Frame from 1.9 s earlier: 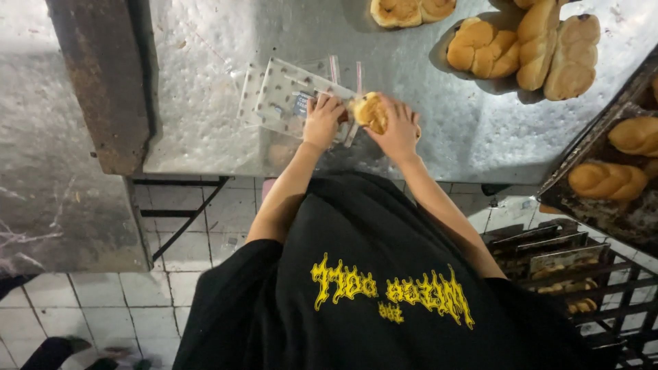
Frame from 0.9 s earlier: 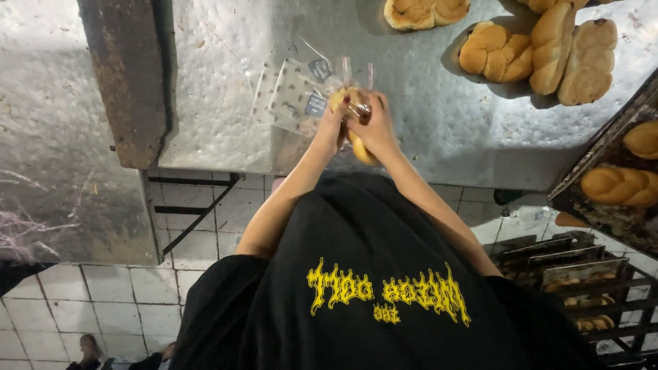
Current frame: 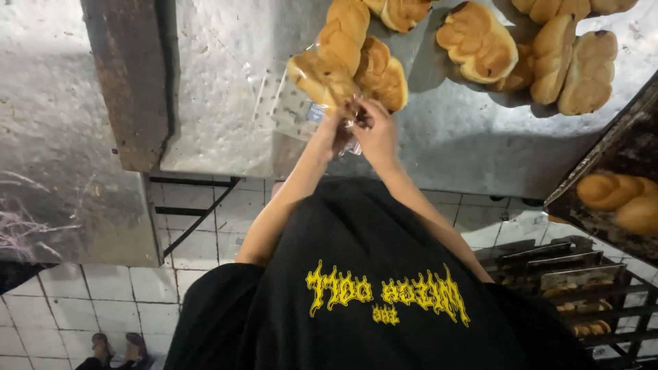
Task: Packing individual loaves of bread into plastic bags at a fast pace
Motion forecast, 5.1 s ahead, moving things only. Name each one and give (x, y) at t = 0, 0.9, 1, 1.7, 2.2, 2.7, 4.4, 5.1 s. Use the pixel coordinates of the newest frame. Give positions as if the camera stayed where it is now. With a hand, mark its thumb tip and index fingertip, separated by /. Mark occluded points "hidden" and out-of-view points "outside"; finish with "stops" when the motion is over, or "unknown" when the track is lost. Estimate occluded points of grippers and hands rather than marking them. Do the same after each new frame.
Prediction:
braided bread loaf: (381, 74) (401, 110) (401, 121) (400, 132) (380, 135) (355, 140) (38, 60) hidden
braided bread loaf: (344, 31) (344, 31) (344, 31) (344, 31) (344, 31) (344, 31) (341, 44) (410, 94)
clear printed plastic bag: hidden (320, 105) (320, 109) (322, 109) (327, 111) (340, 91) (40, 66) hidden
left hand: (345, 98)/(353, 96) (322, 117)/(335, 110) (350, 134)/(355, 120) (350, 119)/(351, 117) (354, 130)/(352, 125) (332, 101)/(354, 99) (51, 70)/(60, 50) (356, 131)/(359, 120)
right hand: (344, 123)/(355, 101) (382, 133)/(402, 95) (380, 140)/(402, 106) (376, 133)/(398, 106) (357, 144)/(360, 108) (351, 124)/(366, 106) (347, 44)/(375, 39) (381, 118)/(398, 87)

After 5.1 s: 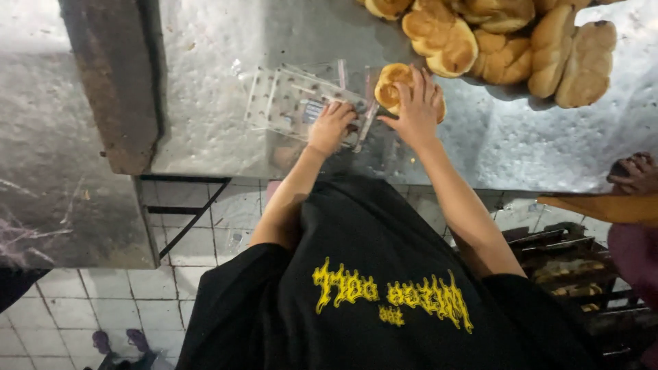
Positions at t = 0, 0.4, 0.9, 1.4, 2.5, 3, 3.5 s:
braided bread loaf: (408, 92) (415, 103) (381, 130) (366, 134) (344, 92) (336, 92) (331, 81)
clear printed plastic bag: (319, 110) (319, 109) (314, 108) (325, 88) (334, 77) (332, 86) (330, 81)
left hand: (352, 129)/(356, 117) (351, 118)/(352, 118) (352, 122)/(352, 122) (328, 115)/(321, 107) (327, 78)/(344, 82) (308, 75)/(332, 76) (335, 81)/(346, 79)
right hand: (378, 116)/(396, 85) (385, 107)/(410, 71) (362, 133)/(362, 109) (355, 123)/(368, 102) (347, 119)/(368, 87) (349, 122)/(367, 95) (356, 106)/(366, 84)

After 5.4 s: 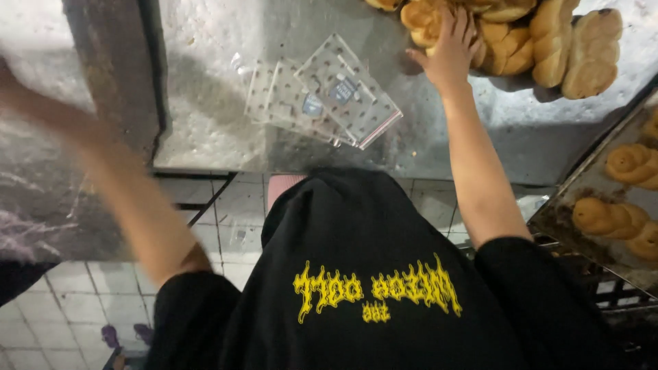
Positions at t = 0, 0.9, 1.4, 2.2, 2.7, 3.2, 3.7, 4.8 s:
braided bread loaf: (440, 29) (414, 108) (370, 114) (358, 121) (324, 119) (310, 99) (314, 77) (84, 78)
clear printed plastic bag: (347, 90) (294, 101) (288, 101) (297, 109) (303, 83) (299, 81) (317, 79) (85, 76)
right hand: (409, 53)/(448, 10) (390, 113)/(405, 85) (351, 121)/(351, 97) (342, 127)/(336, 95) (320, 116)/(330, 80) (321, 120)/(333, 90) (326, 114)/(346, 75) (342, 58)/(370, 21)

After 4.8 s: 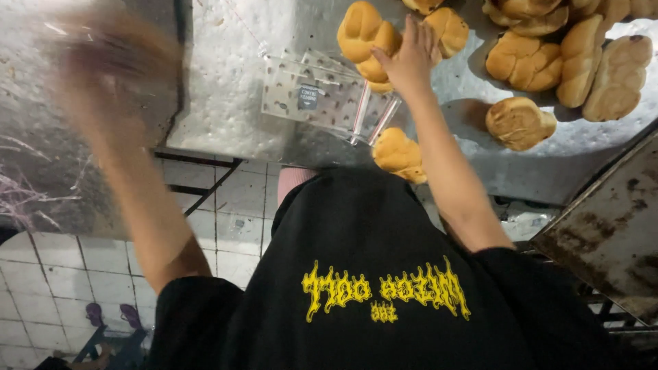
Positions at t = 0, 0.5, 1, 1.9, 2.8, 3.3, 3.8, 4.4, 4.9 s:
braided bread loaf: (368, 43) (355, 68) (402, 95) (377, 108) (357, 82) (352, 72) (360, 71) (351, 72) (338, 76)
clear printed plastic bag: (313, 99) (318, 101) (312, 99) (316, 97) (344, 67) (342, 65) (354, 72) (347, 74) (337, 77)
left hand: (120, 50)/(137, 58) (349, 111)/(350, 99) (350, 105)/(347, 103) (357, 114)/(352, 104) (349, 81)/(356, 75) (361, 77)/(361, 59) (369, 83)/(364, 68) (358, 111)/(355, 106) (325, 60)/(345, 65)
right hand: (370, 52)/(403, 17) (348, 102)/(367, 60) (374, 121)/(385, 67) (357, 113)/(354, 84) (355, 101)/(373, 78) (352, 105)/(377, 71) (361, 104)/(383, 76) (364, 95)/(377, 81) (350, 114)/(365, 86)

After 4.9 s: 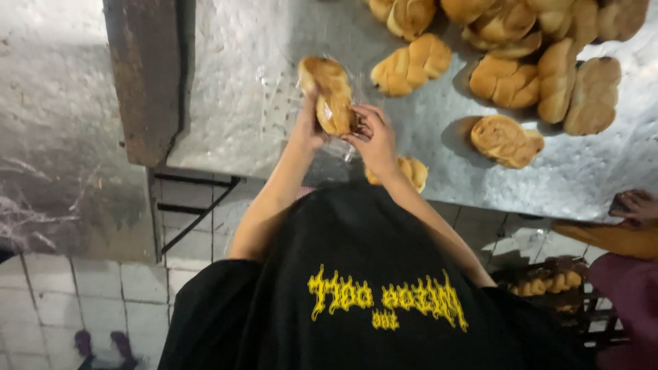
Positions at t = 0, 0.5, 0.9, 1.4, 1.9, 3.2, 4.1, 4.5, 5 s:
braided bread loaf: (327, 95) (349, 93) hidden hidden hidden hidden hidden hidden hidden
braided bread loaf: (410, 65) (410, 65) (410, 61) (411, 103) (406, 109) (365, 121) (339, 98) (335, 84) (180, 51)
clear printed plastic bag: (329, 97) (348, 96) hidden hidden hidden hidden hidden hidden hidden
clear printed plastic bag: hidden hidden (308, 116) (311, 107) (310, 108) (313, 111) (328, 83) (330, 84) (172, 52)
left hand: (317, 81)/(337, 85) (357, 128)/(364, 133) (62, 62)/(47, 51) (324, 144)/(330, 125) (333, 121)/(329, 114) (345, 122)/(342, 113) (330, 88)/(345, 83) (349, 97)/(351, 89) (227, 55)/(240, 61)
right hand: (341, 131)/(355, 104) (349, 119)/(362, 106) (417, 56)/(428, 64) (441, 120)/(425, 110) (377, 112)/(399, 89) (348, 128)/(340, 97) (347, 122)/(356, 96) (355, 124)/(374, 95) (388, 174)/(396, 143)

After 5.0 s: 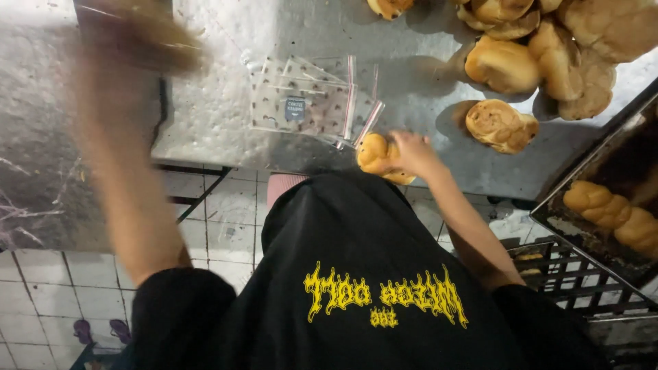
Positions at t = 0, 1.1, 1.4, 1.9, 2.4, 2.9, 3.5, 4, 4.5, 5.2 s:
braided bread loaf: (387, 158) (388, 126) (372, 114) (356, 117) (330, 106) (328, 86) (331, 63) hidden hidden hidden
braided bread loaf: hidden (413, 78) (413, 78) (413, 78) (413, 78) (413, 78) (413, 78) (409, 72) (394, 103) (387, 108)
clear printed plastic bag: (300, 109) (300, 106) (297, 107) (297, 109) (313, 87) (314, 74) (331, 66) hidden hidden hidden
left hand: (201, 42)/(217, 48) (334, 105)/(330, 104) (331, 104)/(328, 105) (332, 114)/(332, 107) (305, 76)/(322, 76) (310, 68)/(329, 65) (358, 90)/(358, 90) (76, 16)/(77, 12) (338, 113)/(332, 102) (330, 103)/(328, 103)
right hand: (380, 164)/(388, 131) (364, 134)/(388, 99) (351, 125)/(355, 96) (340, 128)/(334, 94) (322, 121)/(348, 80) (336, 110)/(352, 82) (346, 102)/(360, 81) (403, 84)/(418, 46) (370, 127)/(385, 94) (363, 116)/(382, 80)

